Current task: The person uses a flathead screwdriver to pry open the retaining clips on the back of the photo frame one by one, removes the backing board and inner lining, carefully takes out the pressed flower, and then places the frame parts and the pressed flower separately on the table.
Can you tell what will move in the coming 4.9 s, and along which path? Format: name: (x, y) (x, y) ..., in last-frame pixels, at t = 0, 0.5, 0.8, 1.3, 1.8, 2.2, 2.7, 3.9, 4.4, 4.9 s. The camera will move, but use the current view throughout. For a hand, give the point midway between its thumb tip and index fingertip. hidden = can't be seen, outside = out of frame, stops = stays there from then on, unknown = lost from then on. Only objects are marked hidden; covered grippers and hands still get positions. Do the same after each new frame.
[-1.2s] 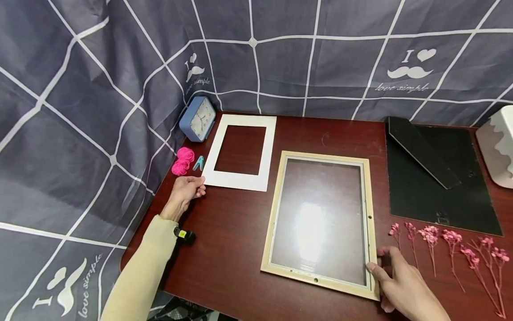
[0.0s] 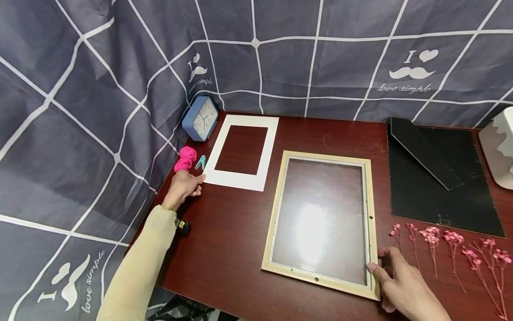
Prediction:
light wooden photo frame: (323, 219) (323, 219) (323, 219) (323, 219) (324, 225) (323, 225) (321, 225) (304, 254) (309, 248) (309, 248)
clear plastic sheet: (323, 218) (323, 218) (323, 218) (323, 218) (324, 223) (326, 224) (352, 217) (345, 147) (328, 148) (328, 148)
left hand: (205, 181) (205, 183) (233, 199) (273, 236) (287, 244) (285, 244) (281, 241) (250, 279) (255, 271) (258, 267)
right hand: (374, 259) (372, 261) (371, 259) (374, 262) (381, 264) (373, 272) (414, 269) (397, 119) (371, 120) (371, 120)

